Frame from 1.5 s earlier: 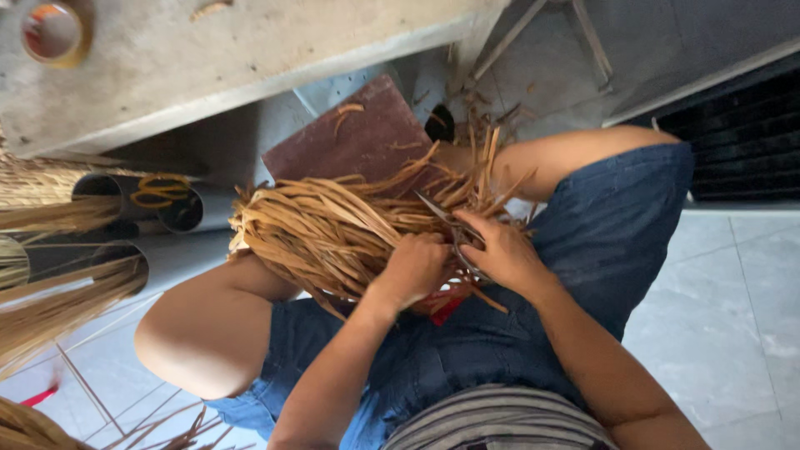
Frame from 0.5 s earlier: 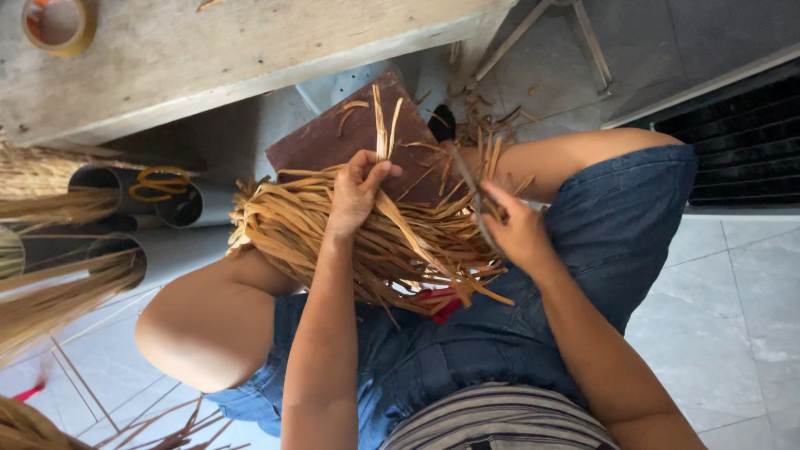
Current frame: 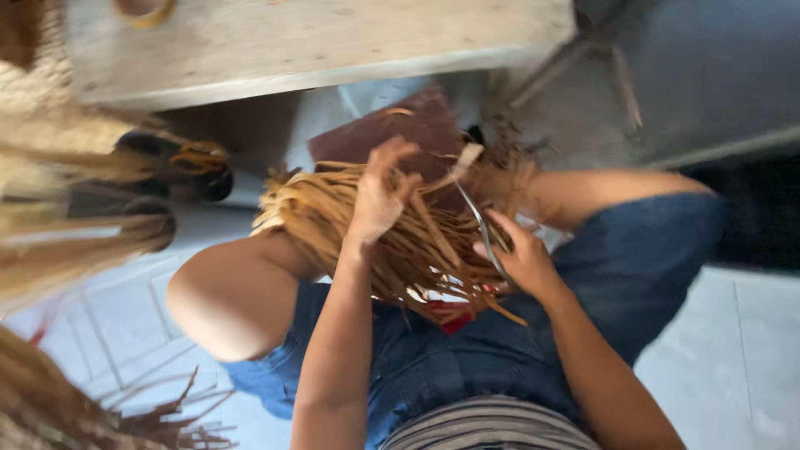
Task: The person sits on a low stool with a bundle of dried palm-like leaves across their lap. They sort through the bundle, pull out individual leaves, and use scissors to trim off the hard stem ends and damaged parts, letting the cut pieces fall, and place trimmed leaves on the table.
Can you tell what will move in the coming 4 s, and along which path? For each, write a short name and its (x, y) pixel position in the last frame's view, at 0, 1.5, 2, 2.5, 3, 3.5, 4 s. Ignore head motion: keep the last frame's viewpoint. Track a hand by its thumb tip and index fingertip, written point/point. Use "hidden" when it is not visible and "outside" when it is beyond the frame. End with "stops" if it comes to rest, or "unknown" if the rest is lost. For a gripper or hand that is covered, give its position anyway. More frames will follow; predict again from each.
metal scissors: (481, 225) hidden (557, 199) (466, 307) (435, 292) (494, 273) (480, 240)
large bundle of dried leaves: (369, 235) (323, 184) (49, 213) (107, 231) (36, 224) (359, 194) (381, 196)
dried leaf binding strip: hidden (264, 140) outside outside (341, 172) (422, 174) (426, 178)
left hand: (418, 172)/(411, 143) (312, 179)/(227, 159) outside (26, 336)/outside (100, 274)/outside (414, 203)/(407, 136) (399, 190)/(385, 158)
right hand: (475, 246)/(487, 206) (520, 163)/(528, 134) (552, 208)/(552, 173) (474, 310)/(445, 275) (452, 303)/(428, 279) (505, 291)/(495, 257) (495, 252)/(470, 241)

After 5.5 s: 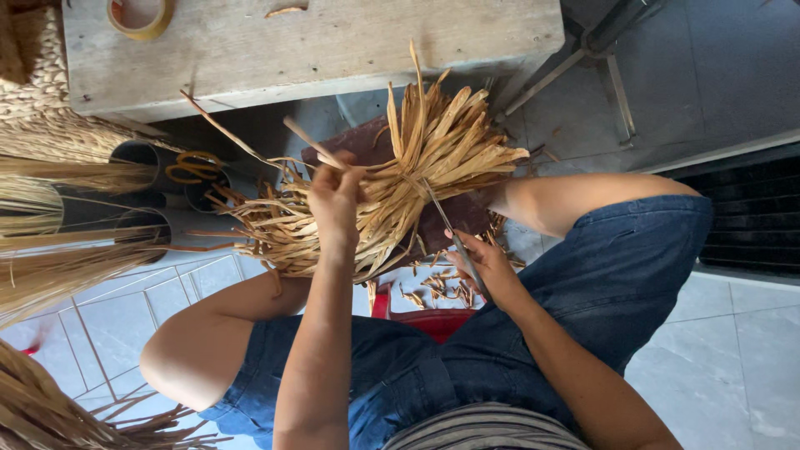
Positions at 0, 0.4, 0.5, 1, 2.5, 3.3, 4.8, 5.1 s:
metal scissors: (455, 239) (459, 238) (465, 210) (418, 165) (455, 277) (566, 238) (496, 239) (505, 203)
dried leaf binding strip: (415, 186) (415, 186) (415, 186) hidden (427, 183) (80, 210) hidden hidden
small bunch of long dried leaves: hidden hidden hidden hidden hidden hidden (405, 163) (439, 177)
left hand: (362, 163)/(354, 155) (373, 154)/(358, 172) (369, 154)/(356, 177) (388, 200)/(376, 187) (420, 225)/(434, 216) (112, 251)/(120, 244) (403, 177)/(395, 169) (431, 197)/(420, 192)
right hand: (444, 256)/(441, 227) (447, 252)/(450, 221) (442, 237)/(455, 196) (418, 179)/(422, 136) (427, 276)/(430, 231) (548, 266)/(551, 233) (477, 271)/(490, 227) (472, 233)/(496, 197)

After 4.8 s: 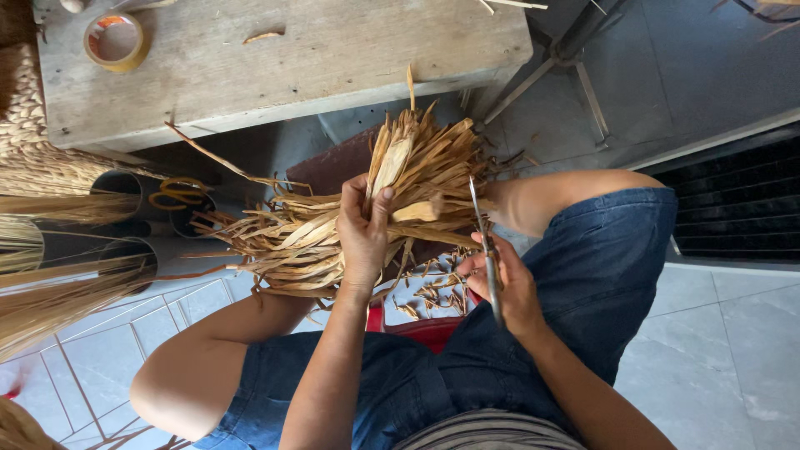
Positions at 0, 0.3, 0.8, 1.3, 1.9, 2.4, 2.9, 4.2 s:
metal scissors: (485, 244) (490, 207) (501, 197) (480, 253) (494, 243) (489, 251) (483, 254) (480, 250)
small bunch of long dried leaves: (390, 175) (425, 187) (406, 209) (403, 215) (397, 222) (408, 236) (391, 226) (404, 238)
left hand: (389, 189)/(381, 182) (418, 207)/(407, 202) (402, 228)/(397, 212) (403, 235)/(385, 217) (400, 238)/(396, 228) (405, 247)/(410, 253) (386, 231)/(398, 230) (407, 250)/(408, 240)
right hand: (469, 277)/(477, 232) (460, 240)/(481, 202) (479, 228)/(489, 183) (471, 299)/(476, 238) (477, 289)/(484, 241) (476, 294)/(488, 229) (475, 296)/(484, 238) (471, 295)/(477, 232)

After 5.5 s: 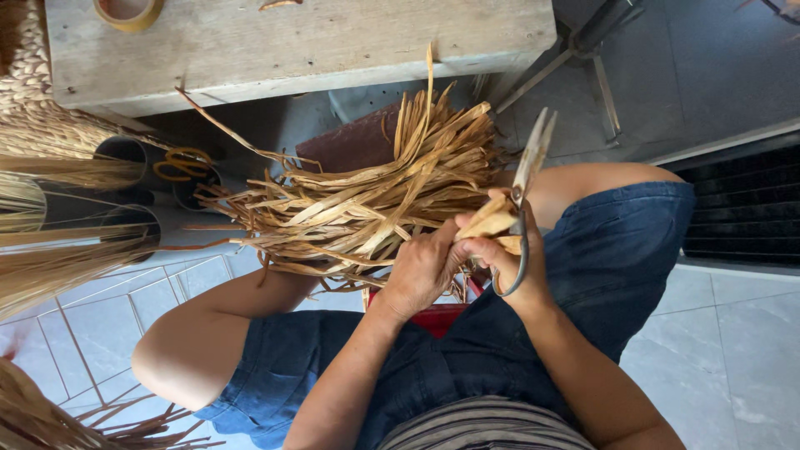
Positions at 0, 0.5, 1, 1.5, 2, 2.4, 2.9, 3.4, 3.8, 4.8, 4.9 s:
metal scissors: (520, 200) (743, 263) (657, 204) (553, 132) (455, 218) (709, 95) outside (521, 173) (521, 185) (508, 94) (496, 46)
large bundle of dried leaves: (369, 200) (369, 200) (369, 200) (369, 200) (369, 200) (369, 200) (369, 200) (369, 200) (369, 200) (385, 198) (383, 197)
small bunch of long dried leaves: (475, 228) (592, 209) (641, 240) (486, 190) (296, 190) (359, 157) outside stops
single thin dried leaf: hidden hidden hidden hidden hidden hidden (429, 91) (429, 91) (429, 91) outside outside
left hand: (475, 247)/(461, 230) (412, 239)/(412, 218) (424, 286)/(419, 234) (507, 241)/(497, 217) (244, 174)/(271, 167) (123, 154)/(172, 135) (236, 56)/(238, 46) (414, 165)/(398, 145) (421, 185)/(405, 154) (412, 211)/(410, 186) (411, 211)/(409, 191)
right hand: (473, 242)/(495, 193) (739, 202)/(764, 170) outside (496, 205)/(521, 129) (454, 256)/(459, 202) (644, 145)/(707, 85) (519, 33)/outside (501, 188)/(512, 159) (503, 200)/(511, 173) (492, 106)/(493, 81) (480, 53)/(477, 44)

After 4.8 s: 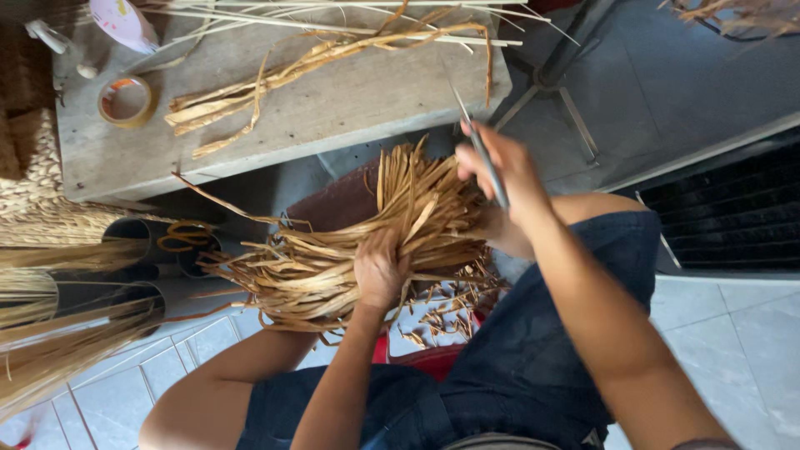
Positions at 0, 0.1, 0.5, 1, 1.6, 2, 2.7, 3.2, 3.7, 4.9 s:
metal scissors: (476, 138) (458, 97) (430, 58) (420, 54) (440, 75) (489, 177) (491, 229) (461, 230) (526, 220) (496, 321)
single thin dried leaf: (419, 44) (405, 12) (400, 8) (399, 2) outside outside hidden hidden hidden hidden
few pale dried leaves: hidden hidden hidden hidden hidden (391, 225) (368, 203) (416, 255) (453, 300) (410, 318)
left hand: (404, 253)/(399, 230) (404, 253)/(399, 234) (406, 252)/(401, 227) (407, 255)/(402, 232) (408, 249)/(396, 230) (397, 235)/(391, 229) (373, 236)/(385, 223) (417, 289)/(428, 282) (435, 329)/(451, 321) (402, 347)/(428, 342)
right hand: (463, 151)/(461, 127) (444, 106)/(442, 96) (400, 50)/(410, 59) (388, 46)/(404, 60) (415, 61)/(420, 59) (478, 171)/(472, 162) (472, 251)/(482, 212) (435, 269)/(451, 217) (488, 257)/(504, 206) (488, 376)/(480, 300)

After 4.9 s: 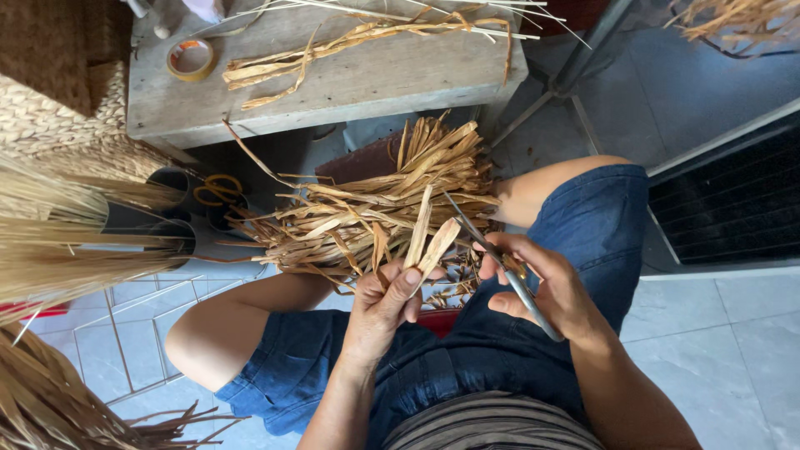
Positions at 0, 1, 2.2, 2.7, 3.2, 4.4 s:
metal scissors: (500, 259) (525, 262) (502, 266) (514, 259) (534, 219) (508, 252)
few pale dried leaves: (422, 250) (422, 260) (436, 258) (441, 247) (300, 234) (398, 241)
left hand: (413, 272)/(436, 277) (403, 278)/(429, 289) (432, 273)/(442, 277) (427, 272)/(441, 272) (339, 248)/(329, 234) (408, 258)/(407, 249)
right hand: (490, 309)/(487, 241) (506, 307)/(504, 253) (493, 322)/(497, 248) (496, 300)/(498, 246) (520, 247)/(514, 217) (495, 295)/(497, 240)

